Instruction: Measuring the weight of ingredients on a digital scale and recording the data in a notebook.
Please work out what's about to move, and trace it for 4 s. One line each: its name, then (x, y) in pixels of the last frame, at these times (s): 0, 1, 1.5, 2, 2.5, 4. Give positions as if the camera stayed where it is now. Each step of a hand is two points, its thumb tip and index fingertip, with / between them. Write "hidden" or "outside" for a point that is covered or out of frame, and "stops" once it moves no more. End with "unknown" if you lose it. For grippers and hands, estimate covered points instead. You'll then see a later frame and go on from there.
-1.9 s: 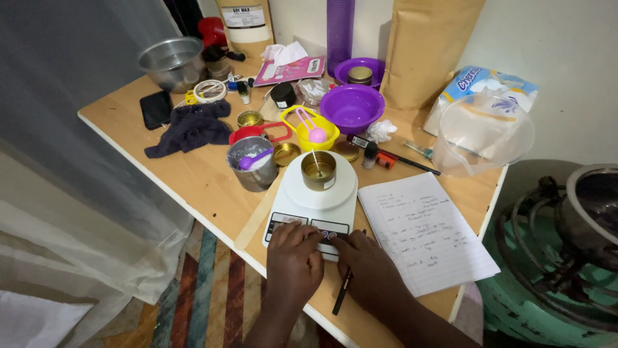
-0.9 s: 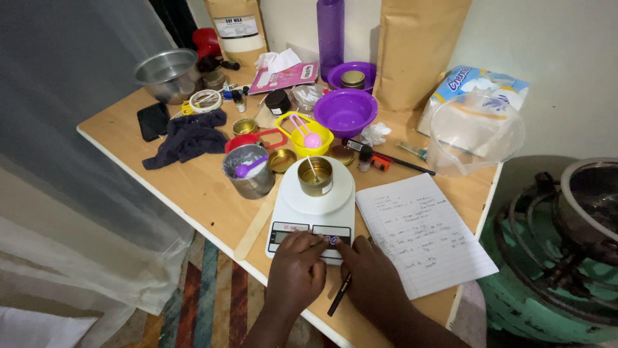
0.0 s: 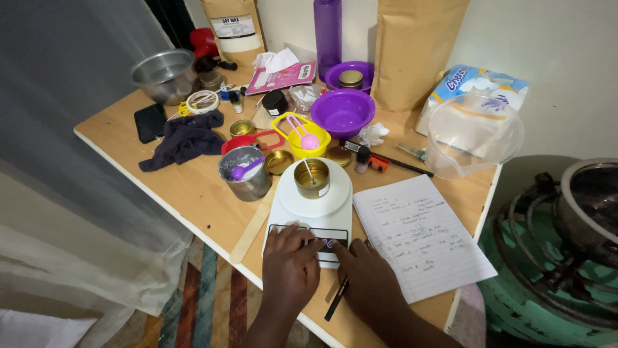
black pen: (339, 296) (335, 288) (331, 282) (332, 287) stops
left hand: (311, 252)/(324, 244) (283, 253)/(294, 233) (277, 261)/(276, 232) (295, 260)/(310, 240) (304, 257)/(318, 241) (276, 253)/(272, 227)

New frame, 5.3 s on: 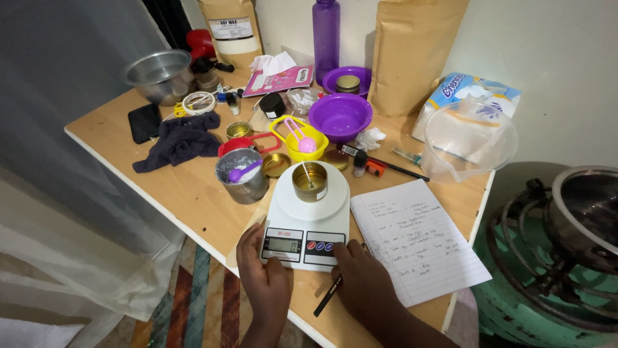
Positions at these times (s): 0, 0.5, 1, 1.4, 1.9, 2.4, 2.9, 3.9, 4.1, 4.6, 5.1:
gold candle tin with wick: (310, 182) (310, 182) (310, 182) (310, 182) (310, 182) (316, 179) (312, 160) (314, 181) stops
black pen: (330, 293) (329, 294) (326, 293) (328, 294) (332, 319) (347, 316) (347, 312) (344, 313) (346, 311) (366, 307) (353, 313)
left hand: (268, 262)/(262, 230) (270, 261)/(263, 231) (271, 258)/(263, 231) (272, 260)/(265, 229) (315, 215)/(282, 178) (334, 191)/(305, 161) (332, 171)/(296, 141) (330, 193)/(293, 162) (283, 200)/(276, 194) (336, 267)/(333, 299) (288, 216)/(286, 246)
right hand: (339, 270)/(335, 256) (341, 273)/(332, 257) (338, 271)/(330, 259) (336, 270)/(330, 259) (330, 286)/(333, 287) (337, 297)/(347, 304) (341, 301)/(351, 309) (334, 293)/(343, 302) (338, 296)/(345, 303) (342, 290)/(342, 288) (340, 297)/(347, 300)

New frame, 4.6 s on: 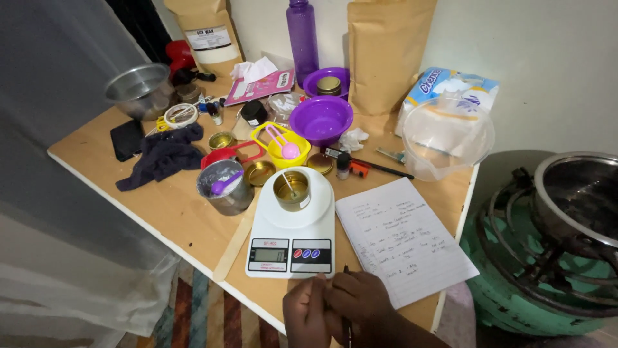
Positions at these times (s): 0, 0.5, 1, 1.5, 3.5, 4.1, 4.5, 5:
black pen: (348, 314) (337, 321) (323, 309) (304, 312) stops
left hand: (320, 274)/(318, 307) (268, 226)/(266, 256) (252, 201)/(261, 202) (241, 220)/(248, 218) (303, 196)/(274, 165) (305, 200)/(267, 160) (259, 197)/(233, 177) (259, 223)/(251, 207)
right hand: (323, 299)/(323, 297) (324, 305)/(330, 308) (324, 278)/(319, 250) (323, 276)/(315, 268) outside/(290, 340) (297, 346)/(296, 338) (295, 347)/(295, 340) outside/(306, 345)

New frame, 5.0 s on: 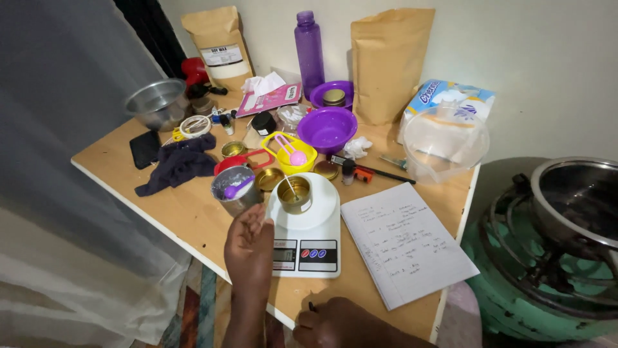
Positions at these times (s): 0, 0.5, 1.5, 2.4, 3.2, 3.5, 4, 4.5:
black pen: (312, 307) (355, 305) (444, 301) (436, 305) (444, 312) (463, 318) (452, 313) (458, 312)
lined notebook with red cover: (408, 244) (408, 244) (425, 245) (413, 241) stops
left hand: (269, 220)/(261, 206) (317, 249)/(319, 242) (423, 199)/(423, 206) (395, 193)/(398, 197) (400, 197)/(401, 203) (403, 197)/(403, 201) (404, 198)/(406, 204) (406, 198)/(409, 204)
right hand: (298, 343)/(311, 337) (322, 346)/(329, 343) (410, 264)/(398, 274) (407, 270)/(399, 276) (416, 270)/(410, 287) (437, 266)/(407, 275) (412, 267)/(409, 268) (419, 267)/(411, 262)

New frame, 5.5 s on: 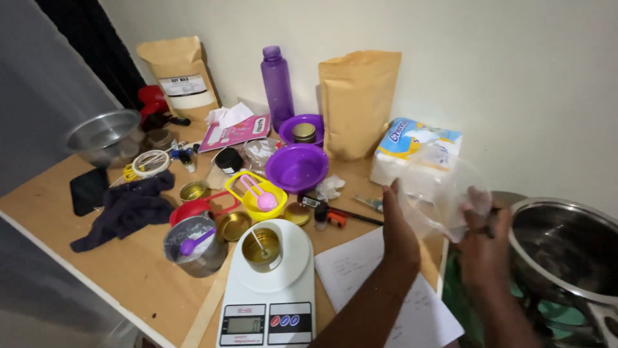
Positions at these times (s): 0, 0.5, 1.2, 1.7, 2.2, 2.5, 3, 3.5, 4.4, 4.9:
black pen: (486, 222) (531, 206) (474, 196) (413, 178) (400, 180) (406, 207) (412, 226) stops
lined notebook with red cover: (391, 295) (391, 295) (391, 295) (391, 295) (391, 295) (387, 290) (378, 290) (379, 291) (389, 295) (402, 298)
clear plastic measuring jug: (442, 196) (455, 205) (419, 198) (373, 183) (354, 171) stops
small teal lighter: (369, 203) (359, 199) hidden hidden (329, 216) (335, 217) stops
long black probe thermometer: (342, 212) (342, 212) (304, 204) (305, 208) stops
orange lighter: (336, 218) (336, 218) (329, 223) (323, 227) (325, 226) stops
left hand: (383, 191)/(396, 176) (406, 216)/(403, 195) (353, 217)/(356, 213) (358, 230)/(349, 218) (365, 242)/(358, 210) (397, 250)/(368, 222) (436, 345)/(400, 298) outside/(399, 312) (385, 316)/(394, 320) (384, 337)/(403, 347)
right hand: (466, 204)/(478, 197) (494, 191)/(502, 194) (463, 190)/(460, 181) (405, 167)/(404, 163) (385, 191)/(404, 168) (404, 231)/(415, 244) (426, 241)/(423, 248) (460, 313)/(440, 324) outside/(452, 317) outside/(425, 326)

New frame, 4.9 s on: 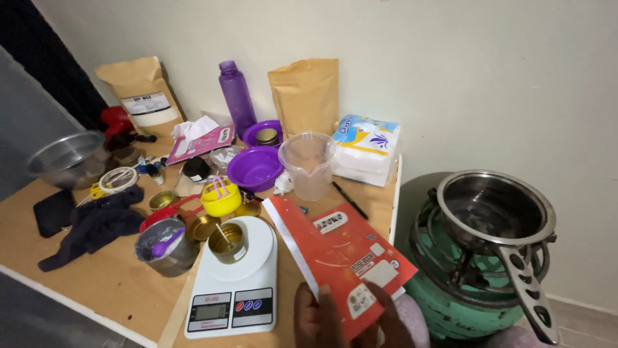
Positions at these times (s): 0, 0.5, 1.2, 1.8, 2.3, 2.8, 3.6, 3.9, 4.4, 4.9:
gold candle tin with wick: (228, 243) (228, 243) (228, 243) (228, 243) (226, 240) (312, 240) (342, 257) (343, 259) (341, 262) (350, 263)
lined notebook with red cover: (340, 259) (370, 263) (338, 282) (332, 284) (330, 283) (333, 289) stops
left hand: (323, 288)/(339, 294) (339, 309)/(352, 317) (309, 298)/(311, 276) (257, 252)/(201, 235) (247, 240)/(192, 227) (330, 257)/(289, 210) (345, 275)/(323, 231) (325, 250)/(330, 236) (322, 226)/(328, 226) (346, 241)/(346, 242)
right hand: (367, 309)/(367, 284) (424, 307)/(434, 276) (365, 332)/(367, 293) (349, 332)/(348, 298) (347, 327)/(346, 298) (352, 325)/(347, 303) (372, 284)/(367, 261) (349, 272)/(357, 243) (328, 275)/(349, 230) (333, 276)/(353, 232)

